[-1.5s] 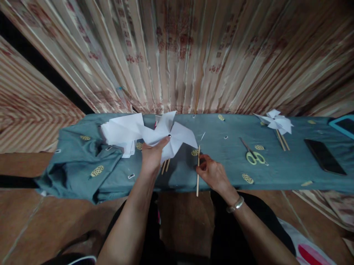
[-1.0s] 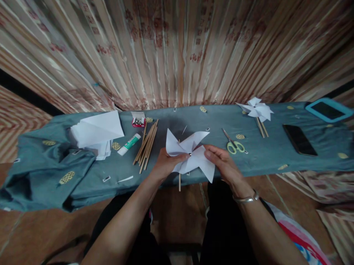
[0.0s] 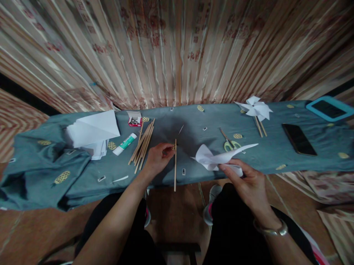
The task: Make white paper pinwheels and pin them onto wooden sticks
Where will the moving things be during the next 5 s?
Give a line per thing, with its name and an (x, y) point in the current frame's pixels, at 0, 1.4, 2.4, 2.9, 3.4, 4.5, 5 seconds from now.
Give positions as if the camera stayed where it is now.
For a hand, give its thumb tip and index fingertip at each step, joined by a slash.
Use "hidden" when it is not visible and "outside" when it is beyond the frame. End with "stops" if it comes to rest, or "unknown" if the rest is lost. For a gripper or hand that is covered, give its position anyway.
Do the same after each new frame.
white paper pinwheel: (216, 160) (218, 178) (225, 181) (225, 183) (223, 183) (223, 191) (224, 186)
wooden stick: (175, 165) (202, 166) (202, 171) (202, 172) (202, 173) (202, 175) (200, 175)
left hand: (175, 151)/(175, 149) (204, 169)/(204, 172) (201, 171)/(207, 172) (200, 172)/(208, 171) (200, 174)/(206, 172) (194, 182)/(201, 174) (189, 180)/(199, 175)
right hand: (221, 167)/(221, 167) (223, 181)/(217, 174) (226, 180)/(221, 171) (226, 180)/(219, 171) (225, 183)/(220, 175) (221, 189)/(215, 172) unknown

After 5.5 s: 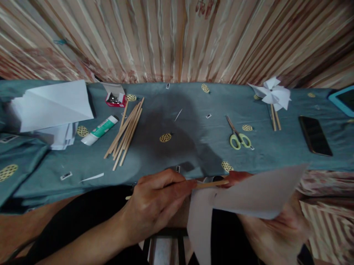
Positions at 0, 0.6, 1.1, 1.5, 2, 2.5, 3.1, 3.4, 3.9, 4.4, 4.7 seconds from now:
white paper pinwheel: (235, 197) (228, 184) (203, 168) (192, 162) (187, 160) (184, 161) (181, 162) (181, 162) (182, 150) (169, 118) (164, 104)
wooden stick: (200, 185) (199, 182) (189, 170) hidden hidden hidden hidden hidden (155, 162) (147, 164) (153, 155)
left hand: (186, 194)/(202, 187) (187, 189)/(199, 183) (182, 174)/(189, 179) (175, 170)/(175, 181) (171, 170)/(169, 183) (165, 171)/(166, 183) (164, 171)/(168, 179) (165, 170)/(167, 178) (165, 161)/(167, 168) (163, 139)/(162, 141) (164, 130)/(162, 131)
right hand: (227, 195)/(231, 179) (221, 185)/(221, 175) (204, 169)/(201, 164) (195, 164)/(192, 161) (187, 163)/(182, 161) (185, 163)/(179, 162) (184, 162)/(178, 160) (183, 161)/(178, 162) (186, 151)/(182, 145) (215, 133)/(210, 131) (189, 148)/(185, 152)

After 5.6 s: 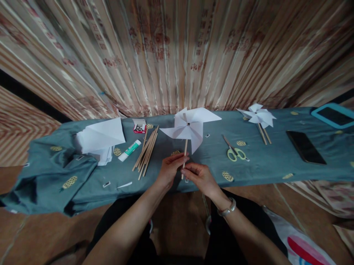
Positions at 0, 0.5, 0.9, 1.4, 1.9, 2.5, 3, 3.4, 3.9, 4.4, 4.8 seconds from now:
white paper pinwheel: (189, 125) (190, 125) (197, 129) (200, 130) (199, 130) (201, 131) (197, 133) (196, 136) (204, 140) (204, 141) (206, 146)
wooden stick: (185, 155) (186, 155) (190, 157) (192, 157) (193, 158) (193, 170) (191, 170) (191, 172) (190, 172) (188, 163) (186, 155)
left hand: (189, 157)/(188, 154) (189, 159)/(187, 155) (193, 162)/(190, 158) (196, 163)/(193, 159) (196, 163)/(193, 159) (198, 164)/(196, 160) (195, 162)/(194, 162) (196, 163)/(192, 165) (196, 165)/(195, 163) (190, 164)/(191, 159) (183, 159)/(185, 156)
right hand: (180, 171)/(180, 173) (198, 158)/(196, 160) (208, 147)/(207, 144) (209, 150)/(209, 149) (207, 151)/(206, 153) (200, 153)/(201, 159) (203, 154)/(202, 158) (208, 152)/(204, 151) (210, 143)/(209, 137) stops

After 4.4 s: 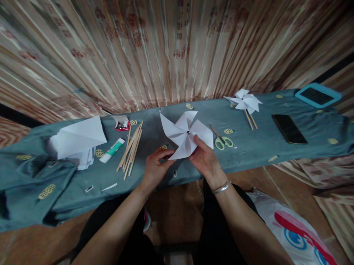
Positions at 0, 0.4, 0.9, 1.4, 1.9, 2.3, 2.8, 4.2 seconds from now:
white paper pinwheel: (188, 133) (190, 138) (191, 143) (187, 148) (184, 173) (185, 176) (188, 174) (209, 166)
wooden stick: (173, 157) (171, 150) (170, 140) (162, 137) (172, 134) (186, 143) (182, 147) (198, 152)
left hand: (176, 159)/(176, 153) (168, 155)/(170, 151) (161, 151)/(162, 148) (163, 148)/(160, 144) (167, 149)/(166, 147) (173, 159)/(173, 157) (174, 159)/(174, 158) (174, 166)/(174, 167)
right hand: (192, 136)/(193, 129) (192, 136)/(193, 130) (193, 140)/(193, 138) (189, 149)/(192, 145) (185, 178)/(179, 165) (188, 178)/(184, 160) (188, 174)/(183, 162) (210, 167)/(209, 152)

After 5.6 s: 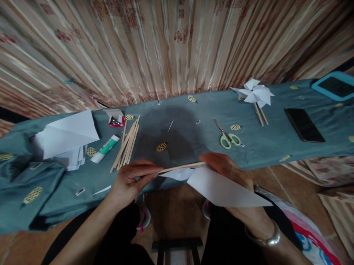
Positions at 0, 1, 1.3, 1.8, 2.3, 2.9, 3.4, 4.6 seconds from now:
white paper pinwheel: (210, 183) (192, 161) (191, 165) (188, 169) (187, 169) (188, 171) (187, 169) (182, 173)
wooden stick: (174, 169) (160, 158) (140, 161) (149, 156) (147, 161) (147, 165) stops
left hand: (158, 172)/(164, 171) (184, 175)/(158, 124) (185, 176)/(168, 135) (172, 162)/(181, 154) (174, 162)/(181, 156) (176, 163)/(181, 159) (173, 161)/(179, 160) (172, 163)/(177, 162)
right hand: (208, 178)/(202, 160) (198, 163)/(188, 152) (192, 165)/(184, 153) (186, 167)/(181, 155) (187, 167)/(180, 155) (188, 168)/(180, 155) (186, 166)/(179, 157) (182, 169)/(176, 158)

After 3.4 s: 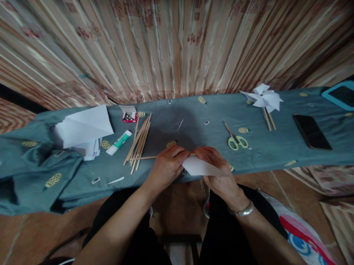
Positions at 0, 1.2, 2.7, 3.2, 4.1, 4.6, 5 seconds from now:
white paper pinwheel: (198, 166) (193, 169) (190, 170) (188, 170) (170, 133) (146, 113) (153, 114)
wooden stick: (160, 157) (158, 158) (155, 161) (154, 161) (149, 156) (145, 152) (155, 150)
left hand: (185, 157)/(189, 157) (184, 159)/(188, 158) (182, 161)/(185, 159) (182, 161)/(184, 160) (168, 135)/(167, 134) (150, 117)/(146, 110) (155, 119)/(154, 116)
right hand: (197, 162)/(190, 154) (193, 165)/(187, 154) (189, 165)/(186, 157) (188, 165)/(184, 158) (197, 149)/(215, 122) (162, 166)/(164, 152) (152, 163)/(151, 163)

